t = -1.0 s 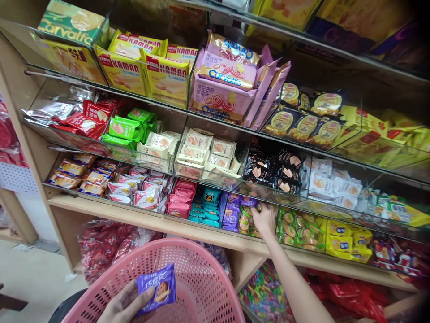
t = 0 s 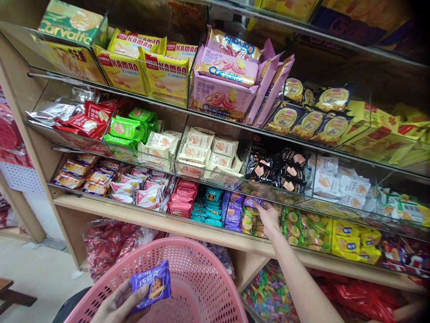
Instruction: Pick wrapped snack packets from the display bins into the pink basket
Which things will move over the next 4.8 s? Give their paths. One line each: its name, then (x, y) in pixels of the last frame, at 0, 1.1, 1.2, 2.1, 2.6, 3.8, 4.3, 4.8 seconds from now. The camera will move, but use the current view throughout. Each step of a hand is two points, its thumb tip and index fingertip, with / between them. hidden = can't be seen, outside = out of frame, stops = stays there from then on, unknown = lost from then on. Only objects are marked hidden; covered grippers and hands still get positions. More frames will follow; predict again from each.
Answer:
purple cookie packet: (152, 285) (148, 305) (141, 309) outside outside (157, 313) (147, 316) outside
purple cookie packet: (254, 202) (165, 305) (157, 302) outside outside (162, 312) (151, 316) outside
left hand: (148, 285)/(147, 270) (148, 298)/(157, 284) (142, 298)/(152, 285) (140, 315)/(154, 302) outside/(158, 302) (154, 303)/(162, 288) (151, 307)/(157, 284) outside
right hand: (254, 200)/(256, 201) (158, 304)/(164, 282) (149, 305)/(155, 287) outside/(147, 309) outside/(142, 305) (172, 288)/(162, 289) (159, 302)/(162, 288) outside/(206, 311)

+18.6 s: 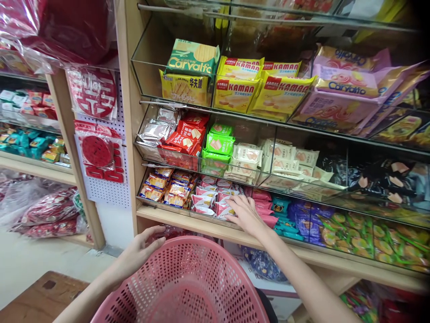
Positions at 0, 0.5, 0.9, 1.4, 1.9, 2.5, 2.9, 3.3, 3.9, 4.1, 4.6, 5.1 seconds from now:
bunch of white and pink snack packets: (225, 210) (225, 210) (227, 208) (213, 236) (194, 278) (185, 282) (185, 277) (185, 274) (185, 281) (185, 277) (181, 278) (180, 284)
bunch of white and pink snack packets: hidden hidden hidden (226, 202) (226, 202) (226, 202) (225, 204) (223, 219) (187, 273) (187, 269) (180, 271) (179, 277)
left hand: (166, 239)/(168, 228) (170, 240)/(171, 229) (168, 240)/(169, 230) (184, 247)/(186, 225) (195, 271)/(201, 266) (185, 269)/(194, 269) (182, 265)/(190, 266) (182, 261)/(190, 262) (182, 259)/(193, 264) (177, 251)/(195, 262) (180, 266)/(188, 268) (182, 265)/(189, 280)
right hand: (227, 215)/(224, 201) (224, 216)/(226, 203) (225, 214)/(228, 203) (214, 248)/(216, 231) (194, 286)/(196, 260) (226, 204)/(220, 188) (228, 205)/(224, 198) (224, 224)/(222, 217) (187, 278)/(186, 263) (187, 274)/(186, 261) (189, 266)/(193, 249) (183, 270)/(181, 271)

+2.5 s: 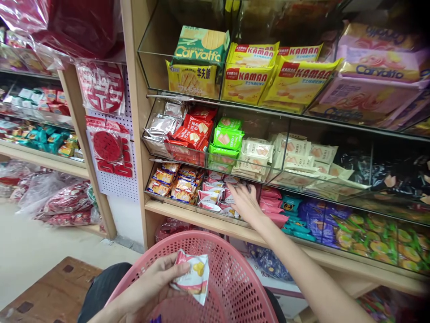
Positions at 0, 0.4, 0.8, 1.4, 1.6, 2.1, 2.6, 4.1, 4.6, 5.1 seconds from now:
bunch of white and pink snack packets: (191, 275) (191, 271) (191, 268) (191, 274) (191, 270) (187, 271) (186, 276) outside outside outside
bunch of white and pink snack packets: (232, 197) (232, 200) (231, 216) (194, 268) (193, 264) (187, 265) (186, 271) outside outside outside
left hand: (191, 264)/(200, 264) (188, 259)/(196, 260) (189, 255)/(196, 257) (188, 253)/(200, 258) (183, 245)/(201, 257) (186, 259)/(194, 262) (188, 258)/(195, 273) (179, 316)/outside (178, 297)/outside (180, 301)/(175, 322)
right hand: (233, 201)/(227, 184) (235, 201)/(231, 194) (231, 221)/(229, 214) (193, 272)/(192, 257) (193, 268)/(192, 255) (196, 260)/(199, 244) (189, 263)/(187, 264) outside outside outside

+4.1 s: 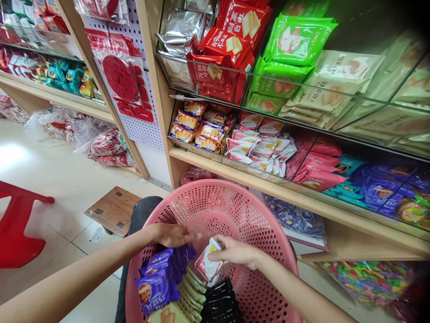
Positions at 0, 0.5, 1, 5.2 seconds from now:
bunch of white and pink snack packets: (210, 262) (204, 268) (199, 265) hidden
bunch of white and pink snack packets: (209, 260) (203, 266) (198, 264) hidden
left hand: (203, 239)/(195, 255) (202, 227)/(195, 241) (204, 229)/(200, 241) (202, 214)/(203, 218)
right hand: (210, 259)/(210, 249) (202, 267)/(204, 255) (197, 264)/(196, 252) (256, 155)/(271, 131)

